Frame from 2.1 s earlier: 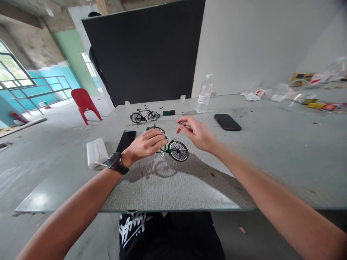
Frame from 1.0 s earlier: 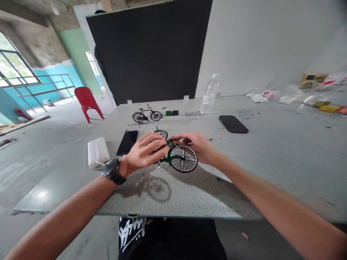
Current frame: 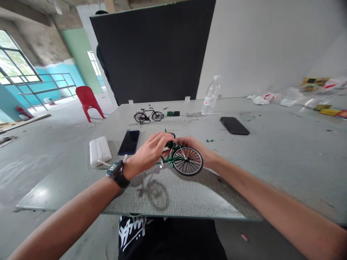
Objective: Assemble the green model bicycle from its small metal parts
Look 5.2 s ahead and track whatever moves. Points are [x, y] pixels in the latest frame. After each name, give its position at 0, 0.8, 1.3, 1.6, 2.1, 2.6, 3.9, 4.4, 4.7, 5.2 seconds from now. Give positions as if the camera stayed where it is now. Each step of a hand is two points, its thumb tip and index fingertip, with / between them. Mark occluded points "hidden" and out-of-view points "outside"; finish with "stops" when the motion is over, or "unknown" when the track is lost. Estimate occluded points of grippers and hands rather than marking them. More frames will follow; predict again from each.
small black screwdriver: hidden hidden hidden hidden [192, 138] [190, 141] [189, 142] [191, 140] [199, 126] [187, 140]
left hand: [173, 149]/[176, 142] [172, 151]/[174, 132] [171, 151]/[174, 137] [171, 149]/[176, 138] [167, 148]/[171, 140] [170, 151]/[174, 144] [167, 150]/[175, 145] [163, 146]/[175, 146] stops
right hand: [173, 156]/[176, 153] [172, 158]/[174, 156] [175, 155]/[170, 150] [176, 155]/[172, 152] [179, 140]/[178, 138] [176, 148]/[178, 148] [175, 145]/[178, 148] [177, 142]/[177, 144] [189, 125]/[191, 127] [176, 148]/[176, 145]

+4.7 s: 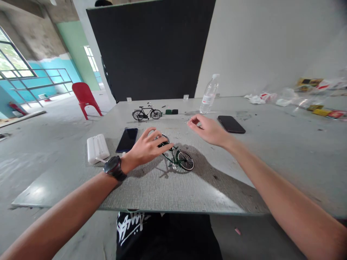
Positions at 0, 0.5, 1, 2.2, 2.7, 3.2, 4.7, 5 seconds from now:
small black screwdriver: [197, 124] [185, 138] [186, 139] hidden hidden hidden [179, 140] [179, 141]
right hand: [188, 123]/[189, 125] [174, 145]/[174, 143] [175, 146]/[173, 144] [173, 133]/[168, 133] [171, 134]/[169, 138] [173, 134]/[169, 137] [176, 142]/[175, 149] [176, 143]/[175, 149]

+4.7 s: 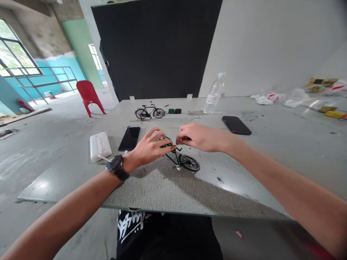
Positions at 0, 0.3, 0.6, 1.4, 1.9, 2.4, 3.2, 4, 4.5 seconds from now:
green model bicycle: [176, 155] [176, 155] [176, 156] [176, 154] [177, 155] [177, 155] [176, 154] [179, 147] [168, 126]
small black screwdriver: [182, 140] [181, 141] [180, 142] [178, 141] [178, 140] [178, 139] [178, 139] [192, 121] [182, 140]
left hand: [167, 147]/[175, 147] [167, 147]/[174, 147] [168, 147]/[173, 147] [166, 146]/[172, 147] [166, 146]/[172, 148] [166, 146]/[172, 148] [165, 147]/[169, 149] [169, 146]/[171, 142] [168, 134]/[168, 132]
right hand: [179, 142]/[178, 149] [179, 143]/[177, 149] [178, 145]/[178, 150] [177, 140]/[170, 136] [174, 137]/[169, 138] [173, 137]/[168, 135] [176, 134]/[170, 130] [192, 118]/[189, 118] [170, 138]/[174, 143]

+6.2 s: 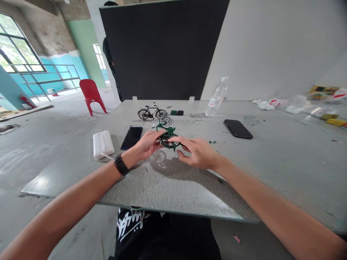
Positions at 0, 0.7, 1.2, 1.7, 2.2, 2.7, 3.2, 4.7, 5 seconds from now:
green model bicycle: [168, 134] [172, 134] [173, 136] [170, 135] [172, 135] [173, 135] [174, 135] stops
small black screwdriver: hidden hidden [194, 137] [191, 143] [191, 141] [192, 141] [196, 137] [192, 136] [192, 136]
left hand: [168, 130]/[169, 134] [169, 126]/[175, 138] [174, 139]/[174, 129] [173, 137]/[175, 130] [173, 139]/[176, 128] [173, 139]/[177, 129] stops
right hand: [178, 152]/[169, 141] [179, 141]/[177, 135] [179, 138]/[179, 133] [178, 141]/[178, 134] [180, 139]/[179, 136] [180, 138]/[180, 136] [178, 136]/[188, 128] [180, 135]/[182, 135] [180, 135]/[182, 134]

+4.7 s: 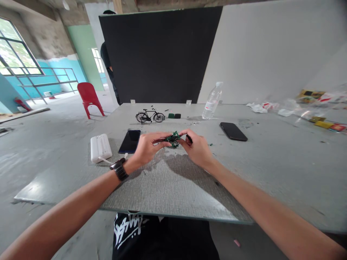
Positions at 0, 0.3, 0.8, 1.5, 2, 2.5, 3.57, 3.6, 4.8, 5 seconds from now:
green model bicycle: [172, 139] [172, 139] [169, 137] [176, 131] [175, 126] [175, 126] [169, 138] stops
small black screwdriver: [189, 139] [188, 139] [180, 146] [183, 139] [185, 134] [185, 139] hidden hidden hidden hidden
right hand: [177, 138]/[179, 137] [177, 138]/[179, 137] [172, 143]/[174, 142] [179, 133]/[177, 138] [179, 128]/[178, 138] [177, 132]/[184, 140] [173, 133]/[173, 145] [173, 133]/[173, 145] [172, 136]/[171, 145] [171, 137]/[170, 145]

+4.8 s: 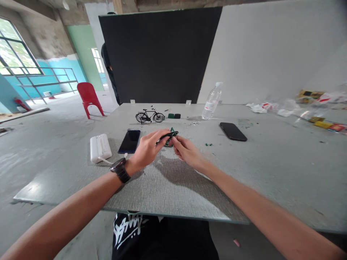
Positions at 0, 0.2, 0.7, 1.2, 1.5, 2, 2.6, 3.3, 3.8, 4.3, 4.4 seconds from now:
small black screwdriver: hidden hidden [183, 143] [188, 141] [188, 142] [188, 141] [188, 141] [188, 140] [193, 137] [191, 138] [190, 139]
left hand: [168, 139]/[172, 133] [167, 140]/[172, 133] [164, 137]/[169, 131] [162, 141]/[171, 140] [162, 140]/[170, 140] [167, 141]/[169, 133] [166, 142]/[168, 136] [165, 140]/[166, 136] [157, 130]/[158, 129] [156, 129]/[156, 127] [157, 129]/[157, 126]
right hand: [171, 137]/[171, 145] [171, 137]/[170, 146] [171, 139]/[174, 141] [173, 142]/[178, 142] [174, 142]/[179, 143] [175, 142]/[182, 144] [174, 142]/[182, 144] [173, 142]/[180, 142] [179, 136]/[182, 134] [179, 137]/[180, 134] [179, 137]/[179, 138]

